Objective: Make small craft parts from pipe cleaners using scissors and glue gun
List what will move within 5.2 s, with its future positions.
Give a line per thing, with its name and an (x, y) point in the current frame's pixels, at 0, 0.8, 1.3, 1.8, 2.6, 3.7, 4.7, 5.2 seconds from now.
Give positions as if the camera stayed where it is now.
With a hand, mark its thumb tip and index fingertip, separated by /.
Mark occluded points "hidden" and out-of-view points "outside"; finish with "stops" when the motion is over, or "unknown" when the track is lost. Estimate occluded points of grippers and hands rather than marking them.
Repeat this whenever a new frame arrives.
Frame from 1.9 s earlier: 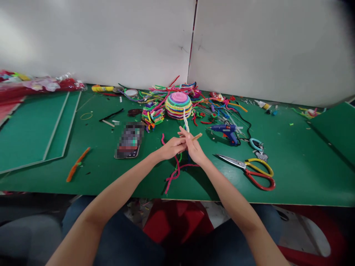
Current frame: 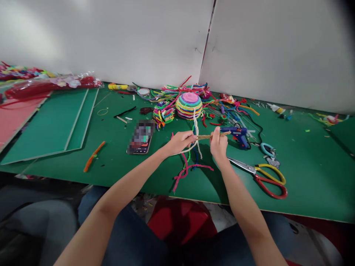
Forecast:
left hand: (197, 137)/(191, 144) (198, 140)/(197, 135) (195, 137)/(195, 134) (194, 136)/(193, 136) (194, 139)/(195, 136) (194, 140)/(195, 139) stops
right hand: (216, 128)/(210, 144) (219, 127)/(211, 143) (216, 126)/(209, 143) (215, 126)/(209, 143) (217, 129)/(211, 145) (216, 136)/(211, 151) stops

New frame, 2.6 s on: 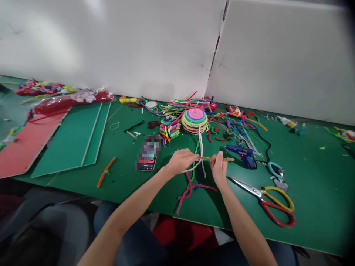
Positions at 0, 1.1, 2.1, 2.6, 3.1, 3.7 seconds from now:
tan pipe cleaner: (214, 159) (215, 163) (215, 163) (216, 162) (213, 162) (210, 166)
left hand: (198, 160)/(199, 157) (198, 161)/(199, 160) (198, 161)/(200, 160) (198, 162)/(199, 161) (198, 160)/(198, 160) (187, 136)/(186, 138)
right hand: (221, 152)/(214, 167) (220, 157)/(214, 171) (222, 158)/(215, 172) (222, 157)/(215, 171) (216, 157)/(212, 172) (213, 160)/(211, 173)

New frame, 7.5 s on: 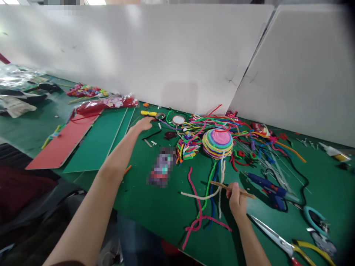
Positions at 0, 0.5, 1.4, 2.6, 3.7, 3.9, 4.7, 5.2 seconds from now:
tan pipe cleaner: (231, 189) (232, 191) (238, 192) (238, 196) (226, 192) (226, 193) (227, 191) (224, 190)
left hand: (151, 125)/(156, 121) (188, 157)/(188, 158) (222, 188)/(223, 184) (221, 195)/(221, 193) (220, 197)/(211, 188) (221, 198)/(212, 188) (220, 195)/(214, 187) (221, 194)/(212, 187)
right hand: (234, 183)/(228, 197) (235, 185)/(228, 198) (249, 186)/(232, 197) (255, 191)/(236, 201) (238, 188)/(228, 200) (239, 187)/(228, 200) (243, 187)/(229, 198) (234, 186)/(228, 197)

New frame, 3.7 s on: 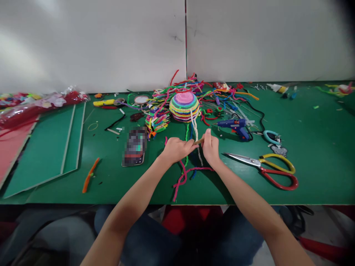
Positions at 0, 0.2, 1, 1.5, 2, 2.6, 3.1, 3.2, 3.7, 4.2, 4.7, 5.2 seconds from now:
tan pipe cleaner: (201, 140) (201, 141) (202, 140) (199, 139) (198, 131) (201, 127) (204, 124) stops
left hand: (197, 147)/(190, 145) (198, 147)/(190, 145) (197, 146)/(193, 144) (197, 144)/(190, 145) (192, 136)/(191, 141) (184, 127)/(190, 135) (192, 135)/(190, 139) stops
right hand: (208, 129)/(204, 146) (208, 128)/(204, 145) (210, 127)/(204, 144) (203, 128)/(203, 143) (195, 133)/(198, 133) (201, 129)/(204, 130) (193, 135)/(195, 137) (194, 134)/(195, 136) (195, 134)/(193, 136) (193, 135)/(193, 138) (196, 133)/(196, 137) (200, 131)/(202, 140)

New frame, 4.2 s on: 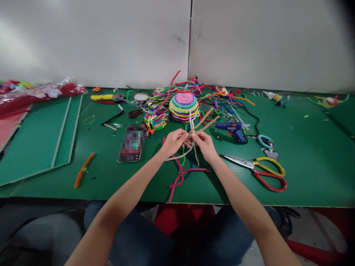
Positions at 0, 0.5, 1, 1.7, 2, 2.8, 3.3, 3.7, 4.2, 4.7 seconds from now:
tan pipe cleaner: (204, 123) (203, 124) (205, 124) (187, 120) (166, 108) (176, 113) (195, 121) (174, 112) (202, 126) (202, 125)
left hand: (191, 134)/(189, 137) (191, 135)/(189, 139) (191, 136)/(190, 139) (187, 131)/(186, 133) (180, 125)/(177, 125) (179, 127)/(179, 128) (180, 128)/(180, 129) (177, 127)/(177, 128) (186, 137)/(188, 137) (193, 139)/(190, 142)
right hand: (192, 135)/(191, 137) (195, 133)/(194, 137) (198, 131)/(200, 140) (201, 128)/(201, 125) (201, 129)/(202, 127) (197, 132)/(196, 131) (195, 135)/(193, 134) (194, 135)/(192, 134) (190, 135)/(190, 134) (193, 133)/(193, 136)

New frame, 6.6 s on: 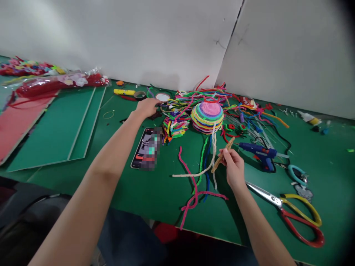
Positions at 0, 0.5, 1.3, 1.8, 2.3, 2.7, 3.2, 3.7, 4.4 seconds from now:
tan pipe cleaner: (222, 155) (222, 155) (226, 158) (221, 155) (222, 156) (222, 156) (223, 156) (222, 156) (234, 151)
left hand: (157, 109)/(162, 103) (159, 106)/(160, 101) (213, 137)/(206, 127) (208, 143)/(208, 136) (209, 145)/(211, 140) (209, 147)/(214, 142) (207, 146)/(213, 140) (210, 147)/(214, 140) (193, 140)/(198, 135)
right hand: (225, 150)/(220, 152) (224, 150)/(218, 154) (227, 154)/(220, 151) (219, 159)/(217, 157) (219, 158)/(217, 157) (220, 157)/(218, 157) (219, 157)/(218, 157) (219, 157)/(218, 157) (231, 150)/(229, 150)

